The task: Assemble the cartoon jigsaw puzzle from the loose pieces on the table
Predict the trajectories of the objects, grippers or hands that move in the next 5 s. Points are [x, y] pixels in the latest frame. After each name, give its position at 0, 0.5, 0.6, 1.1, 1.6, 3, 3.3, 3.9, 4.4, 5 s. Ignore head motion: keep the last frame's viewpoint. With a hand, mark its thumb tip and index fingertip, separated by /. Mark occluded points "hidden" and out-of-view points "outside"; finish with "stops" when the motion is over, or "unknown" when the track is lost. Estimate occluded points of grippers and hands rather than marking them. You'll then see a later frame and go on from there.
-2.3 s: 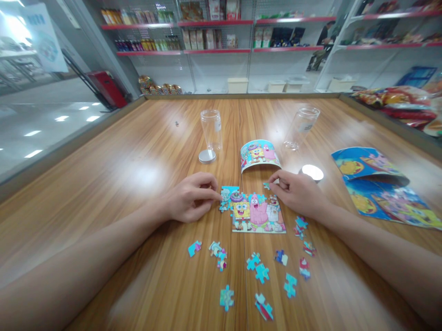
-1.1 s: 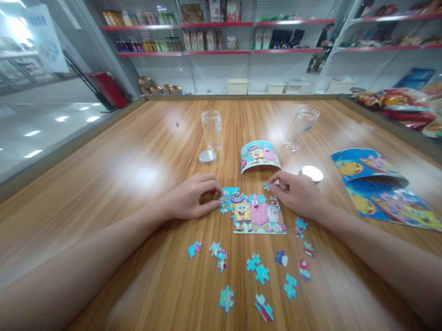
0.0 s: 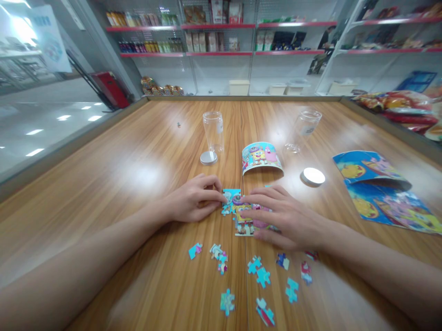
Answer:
left hand: [217, 204]/[228, 203] [213, 203]/[227, 206] [214, 203]/[228, 205] [220, 203]/[226, 196] [221, 201]/[222, 198] [217, 201]/[223, 197] [217, 204]/[218, 199] [218, 205]/[219, 198] [220, 197]/[216, 196] [218, 196]/[228, 202]

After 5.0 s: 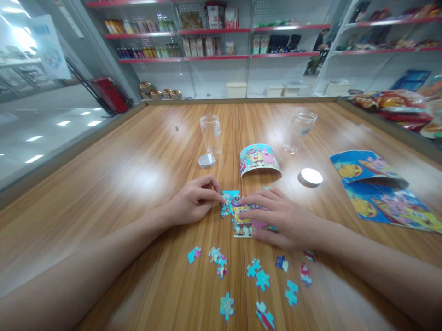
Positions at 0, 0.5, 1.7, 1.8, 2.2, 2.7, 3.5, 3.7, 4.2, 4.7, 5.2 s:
partly assembled cartoon puzzle: [255, 217] [255, 217] [255, 217] [255, 217] [255, 217] [255, 217] [255, 217] [255, 217] [252, 216] [247, 212] [247, 212]
right hand: [256, 234]/[240, 219] [256, 234]/[241, 220] [256, 234]/[241, 219] [255, 234]/[241, 220] [260, 223]/[247, 212] [277, 184]/[275, 188] [270, 190]/[270, 189] [269, 190]/[270, 190] [271, 188]/[272, 189] stops

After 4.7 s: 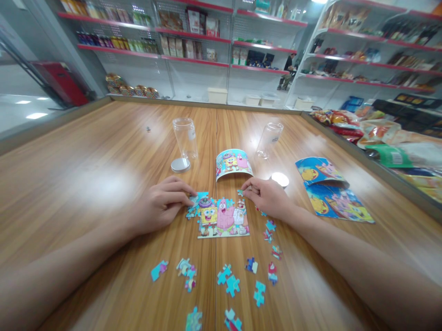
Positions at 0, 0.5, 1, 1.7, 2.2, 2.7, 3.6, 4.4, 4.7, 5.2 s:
partly assembled cartoon puzzle: [222, 217] [221, 216] [226, 220] [231, 223] stops
small turquoise puzzle piece: [240, 192] [241, 194] [240, 194] [239, 193] [231, 210] stops
left hand: [184, 201]/[192, 208] [184, 205]/[201, 204] [188, 225]/[212, 219] [193, 231]/[216, 222] [194, 232]/[215, 222] [195, 235]/[217, 225] [186, 198]/[184, 198] [183, 203]/[192, 198] [185, 202]/[188, 200] [194, 202]/[193, 199]
right hand: [246, 192]/[245, 191] [247, 192]/[245, 192] [245, 194]/[245, 192] [244, 190]/[243, 194] [239, 220]/[235, 219] [229, 230]/[229, 225] [234, 219]/[234, 218] [235, 216]/[240, 220] stops

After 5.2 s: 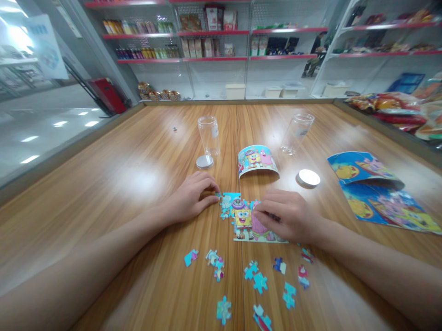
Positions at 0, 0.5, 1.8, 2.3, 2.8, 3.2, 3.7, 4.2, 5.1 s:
left hand: [218, 198]/[217, 194] [219, 198]/[219, 194] [212, 194]/[221, 197] [212, 195]/[220, 198] [212, 196]/[222, 199] [219, 214]/[239, 213] [220, 217]/[239, 215] [223, 219]/[239, 215] [222, 221]/[237, 218]
right hand: [259, 215]/[264, 220] [259, 215]/[263, 220] [259, 215]/[266, 221] [259, 215]/[263, 221] [260, 216]/[262, 222] [260, 218]/[257, 219] [260, 219]/[262, 221] [263, 220]/[273, 224] [265, 226]/[276, 230]

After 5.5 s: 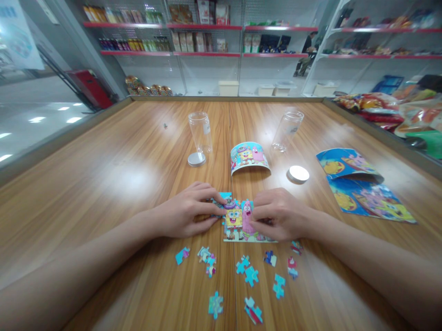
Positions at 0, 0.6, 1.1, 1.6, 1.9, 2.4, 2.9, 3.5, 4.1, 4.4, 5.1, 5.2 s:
turquoise and cream patterned puzzle piece: [204, 253] [204, 253] [204, 253] [204, 253] [204, 253] [204, 253] [204, 253] [206, 250] [206, 241] stops
left hand: [214, 218]/[229, 215] [214, 218]/[228, 216] [214, 218]/[229, 216] [213, 219]/[228, 217] [214, 219]/[228, 216] [213, 219]/[227, 217] [214, 219]/[228, 216] [208, 256]/[208, 253] [209, 213]/[211, 216] [209, 214]/[210, 217] [208, 216]/[205, 219] [208, 216]/[204, 220]
right hand: [256, 222]/[266, 227] [254, 222]/[250, 222] [254, 225]/[252, 227] [256, 221]/[251, 222] [255, 224]/[251, 222] [258, 224]/[250, 221] [257, 221]/[249, 220] [257, 219]/[249, 217] stops

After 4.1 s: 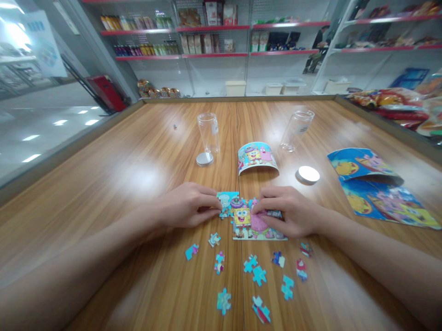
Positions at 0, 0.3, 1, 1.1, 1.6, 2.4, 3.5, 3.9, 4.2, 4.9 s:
right hand: [265, 219]/[257, 216] [265, 220]/[257, 216] [265, 220]/[255, 217] [265, 220]/[255, 217] [297, 215]/[303, 217] [304, 228]/[306, 221] [304, 226]/[305, 218] [305, 225]/[306, 221] [304, 235]/[309, 225] [300, 204]/[294, 199]

